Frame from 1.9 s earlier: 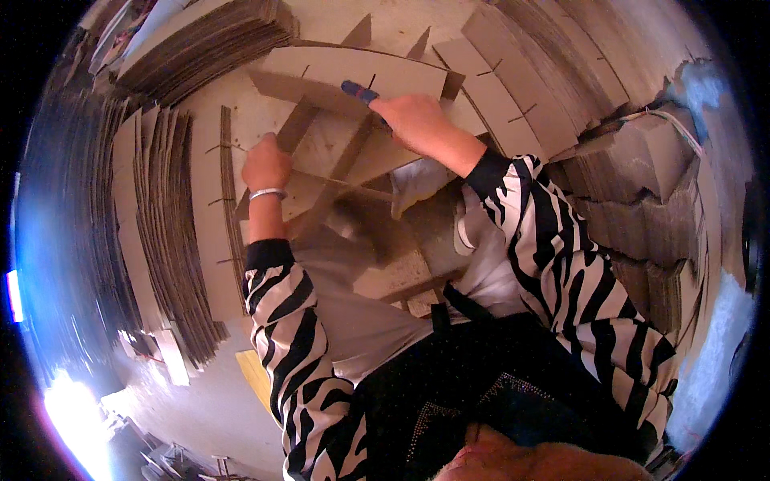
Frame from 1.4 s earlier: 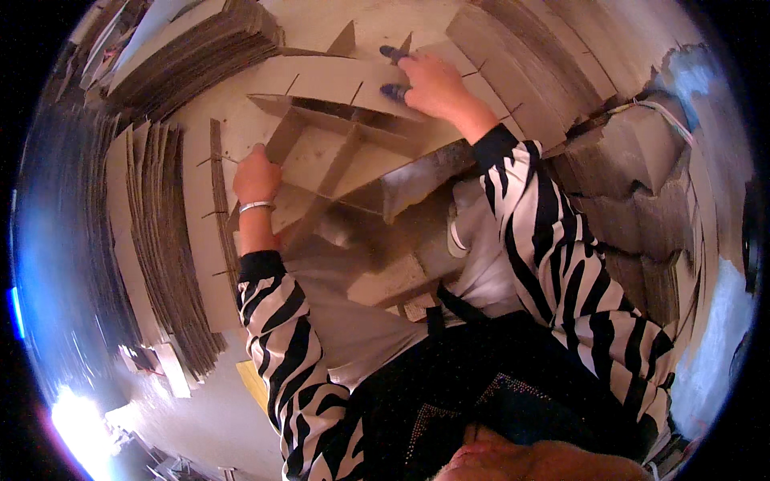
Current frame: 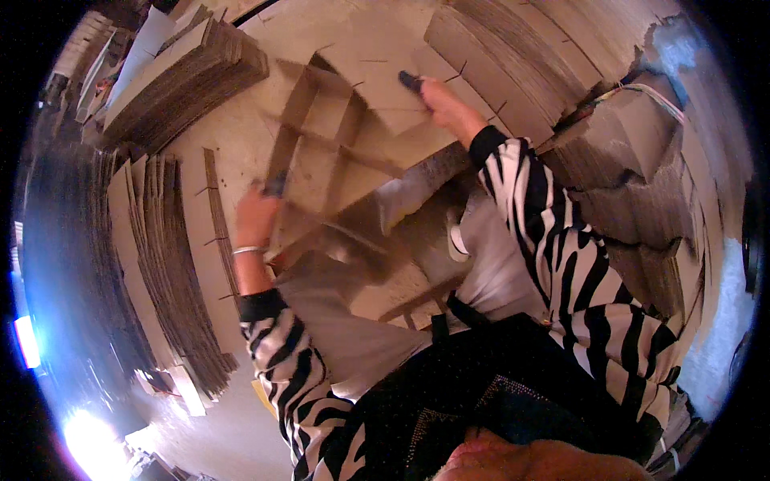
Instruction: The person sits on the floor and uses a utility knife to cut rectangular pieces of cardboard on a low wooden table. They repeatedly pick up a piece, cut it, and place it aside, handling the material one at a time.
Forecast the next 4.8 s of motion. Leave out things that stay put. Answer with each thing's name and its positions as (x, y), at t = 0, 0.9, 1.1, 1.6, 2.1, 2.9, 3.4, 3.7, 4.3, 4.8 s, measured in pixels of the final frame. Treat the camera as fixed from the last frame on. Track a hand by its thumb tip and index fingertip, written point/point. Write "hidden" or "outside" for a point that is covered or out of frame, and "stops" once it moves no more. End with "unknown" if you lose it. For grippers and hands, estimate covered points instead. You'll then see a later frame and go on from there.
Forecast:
cardboard divider grid: (319, 174) (110, 286) (108, 293) hidden hidden hidden hidden hidden hidden hidden
short slotted cardboard strip: (379, 60) (408, 55) (334, 81) (254, 164) (235, 164) (260, 193) (235, 202) (239, 199) (272, 165) (328, 123)
long slotted cardboard strip: hidden hidden hidden (178, 275) (215, 224) (305, 235) (281, 261) (300, 244) (336, 206) (346, 231)
long slotted cardboard strip: hidden hidden hidden hidden (194, 275) (194, 275) (211, 246) (239, 217) (272, 201) (290, 200)
left hand: (281, 198)/(269, 185) (143, 352)/(114, 316) (148, 352)/(133, 332) (199, 277)/(178, 266) (232, 235)/(225, 224) (294, 194)/(291, 195) (227, 251)/(214, 235) (239, 222)/(235, 215) (246, 199)/(252, 187) (246, 254)/(234, 241)
right hand: (403, 84)/(400, 84) (468, 78)/(467, 72) (424, 95)/(424, 90) (357, 150)/(343, 141) (352, 155)/(343, 152) (352, 167)/(331, 154) (341, 180)/(324, 174) (342, 179)/(318, 177) (354, 162)/(342, 158) (388, 128)/(372, 119)

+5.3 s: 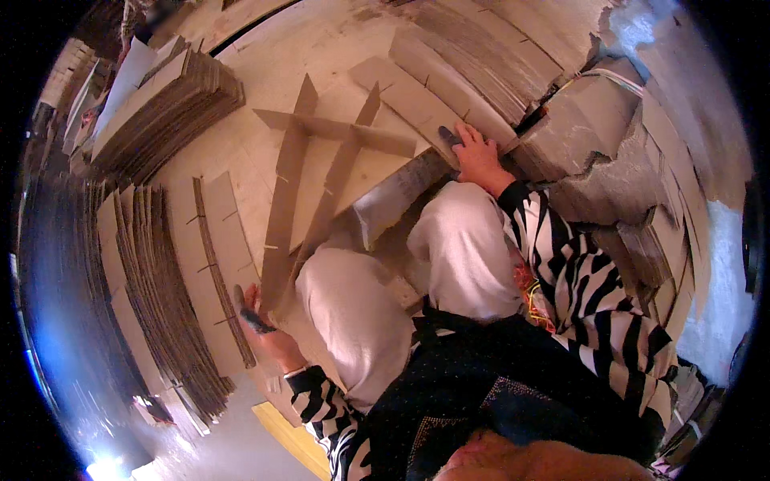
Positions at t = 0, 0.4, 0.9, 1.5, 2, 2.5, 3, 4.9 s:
long slotted cardboard strip: (334, 183) (334, 183) (334, 183) (334, 183) (334, 183) (334, 183) (319, 162) (330, 171)
long slotted cardboard strip: (286, 186) (285, 181) (286, 185) (278, 166) (269, 185) (267, 177) (263, 159) (278, 153)
short slotted cardboard strip: (407, 102) (353, 80) (314, 112) (395, 65) (298, 117) (289, 179) (272, 189) (295, 218)
left hand: (247, 311)/(245, 289) (260, 266)/(252, 253) (271, 229)/(265, 218) (252, 235)/(248, 224) (256, 232)/(243, 221) (247, 227)/(242, 224) (282, 234)/(280, 223) (254, 192)/(248, 184)
right hand: (463, 160)/(458, 143) (429, 127)/(422, 115) (378, 121)/(385, 95) (435, 79)/(442, 76) (364, 135)/(359, 110) (364, 167)/(333, 143) (338, 187)/(324, 179) (445, 95)/(452, 89)

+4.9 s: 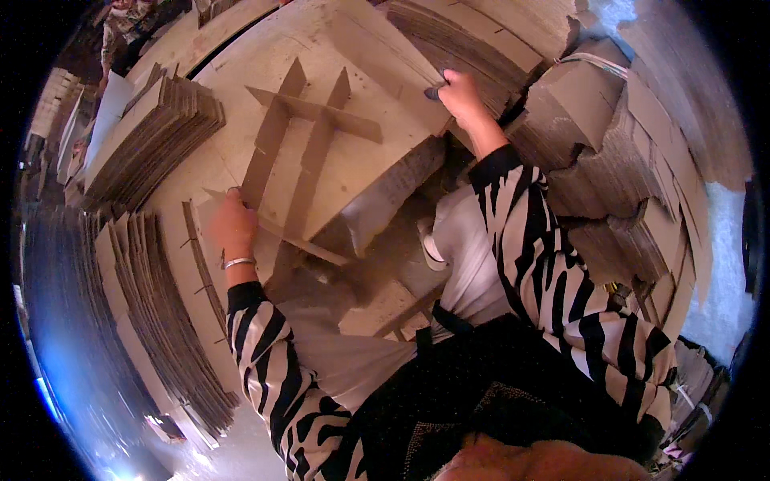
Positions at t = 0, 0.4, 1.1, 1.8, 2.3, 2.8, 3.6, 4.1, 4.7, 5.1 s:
short slotted cardboard strip: (315, 112) (315, 112) (315, 112) (315, 112) (310, 108) (321, 64) hidden hidden hidden hidden
long slotted cardboard strip: (307, 180) (307, 180) (307, 180) (307, 180) (326, 197) (316, 205) hidden hidden hidden hidden
long slotted cardboard strip: (260, 168) (267, 168) (260, 187) (260, 181) (291, 163) (278, 164) hidden hidden hidden hidden
short slotted cardboard strip: (283, 232) (292, 234) (299, 237) (292, 229) (328, 238) (309, 192) hidden hidden hidden hidden
short slotted cardboard strip: (391, 66) (407, 86) (305, 138) (278, 162) (299, 151) (327, 118) hidden hidden hidden hidden
short slotted cardboard strip: hidden hidden hidden (404, 84) (404, 84) (412, 66) (380, 45) (323, 61) (293, 124) (278, 136)
left hand: (242, 208)/(236, 200) (250, 199)/(247, 195) (247, 210)/(246, 206) (254, 204)/(248, 201) (309, 201)/(295, 180) (279, 186)/(278, 160) (159, 344)/(147, 328) (103, 381)/(82, 361) (150, 355)/(133, 342) (177, 303)/(164, 297)
right hand: (428, 92)/(435, 84) (452, 87)/(456, 84) (358, 121)/(348, 113) (355, 169)/(344, 164) (352, 157)/(341, 163) (451, 92)/(453, 78) (448, 51)/(447, 39) (416, 60)/(408, 46) (381, 107)/(366, 95) (368, 142)/(353, 132)

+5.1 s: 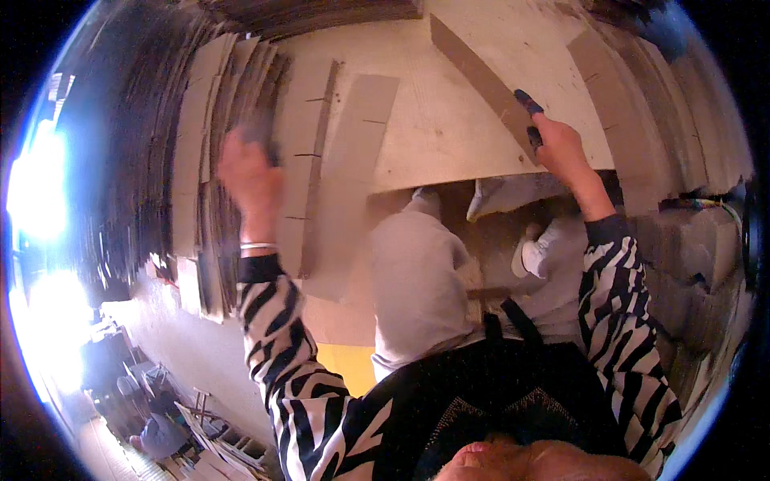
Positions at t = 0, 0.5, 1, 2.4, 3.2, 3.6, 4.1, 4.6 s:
long slotted cardboard strip: (351, 174) (394, 177) (437, 161) (497, 155) (561, 149) stops
short slotted cardboard strip: (487, 87) (474, 90) (444, 76) (468, 92) (577, 82) stops
long slotted cardboard strip: (301, 168) (301, 168) (301, 168) (407, 135) (506, 121) (506, 121) (443, 110) (396, 136)
short slotted cardboard strip: hidden hidden hidden (638, 124) (638, 124) (645, 113) (546, 75) (512, 133)
left hand: (270, 165)/(259, 152) (389, 192)/(383, 176) (423, 140)/(429, 137) (379, 118)/(384, 113) (346, 185)/(352, 167) (371, 166)/(372, 150) (383, 129)/(375, 109) (371, 145)/(366, 135)
right hand: (538, 141)/(532, 124) (520, 140)/(514, 126) (498, 144)/(487, 135) (507, 141)/(497, 134) (584, 122)/(597, 105) (638, 130)/(641, 122) (547, 83)/(555, 84) (504, 137)/(509, 123)

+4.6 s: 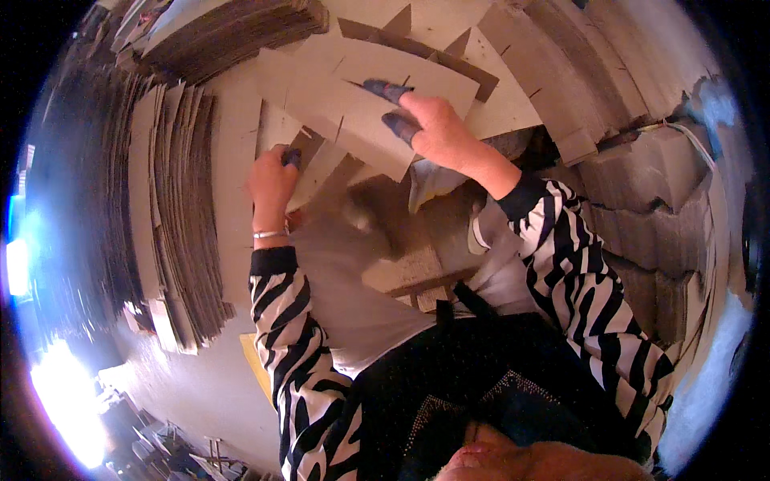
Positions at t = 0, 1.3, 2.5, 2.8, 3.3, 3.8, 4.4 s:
long slotted cardboard strip: (339, 180) (403, 123) (400, 143) (400, 143) (400, 143) (406, 133) (396, 118)
short slotted cardboard strip: (419, 51) (419, 51) (419, 51) (419, 51) (419, 51) (440, 55) outside
long slotted cardboard strip: (303, 147) (331, 111) (318, 128) (324, 118) (326, 111) (330, 112) (360, 111)
short slotted cardboard strip: (337, 114) (359, 131) (359, 175) (358, 174) (360, 174) (374, 167) (393, 152)
short slotted cardboard strip: (397, 70) (397, 70) (375, 76) (394, 75) (375, 89) (381, 106) (394, 61)
left hand: (292, 160)/(287, 152) (349, 158)/(350, 148) (311, 136)/(306, 132) (309, 136)/(305, 130) (313, 131)/(306, 127) (299, 125)/(286, 116) (367, 123)/(363, 87)
right hand: (398, 120)/(402, 106) (435, 160)/(422, 152) (438, 85)/(432, 70) (461, 100)/(452, 83) (436, 143)/(425, 132) (456, 107)/(451, 97) (504, 82)/(511, 56)

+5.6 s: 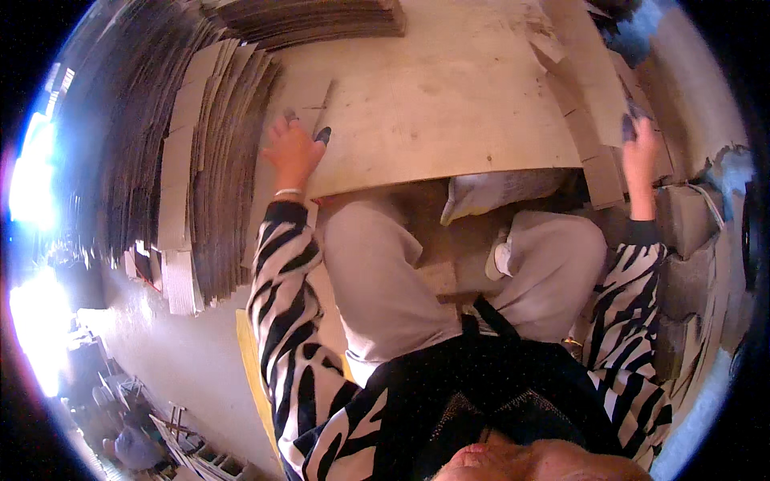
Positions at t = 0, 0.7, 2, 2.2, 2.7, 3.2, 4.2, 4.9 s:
short slotted cardboard strip: (590, 66) (394, 78) (417, 96) (424, 95) (473, 107) stops
long slotted cardboard strip: (295, 138) (398, 159) (474, 152) (497, 152) (524, 144) (524, 144) (524, 144) (514, 139)
long slotted cardboard strip: hidden (287, 161) (389, 137) (384, 127) (408, 132) (400, 129) (425, 101) (448, 91)
short slotted cardboard strip: hidden (561, 113) (561, 113) (561, 113) (561, 113) (552, 107) (473, 113) (460, 109)
left hand: (307, 136)/(295, 123) (386, 147)/(394, 141) (366, 136)/(372, 134) (378, 126)/(385, 125) (366, 158)/(364, 132) (327, 215)/(339, 201) (377, 124)/(375, 110) (420, 171)/(423, 159)
right hand: (631, 128)/(632, 118) (472, 142)/(463, 130) (473, 147)/(456, 131) (484, 148)/(466, 131) (509, 110)/(506, 103) (588, 166)/(589, 162) (501, 137)/(499, 123) (497, 141)/(487, 120)

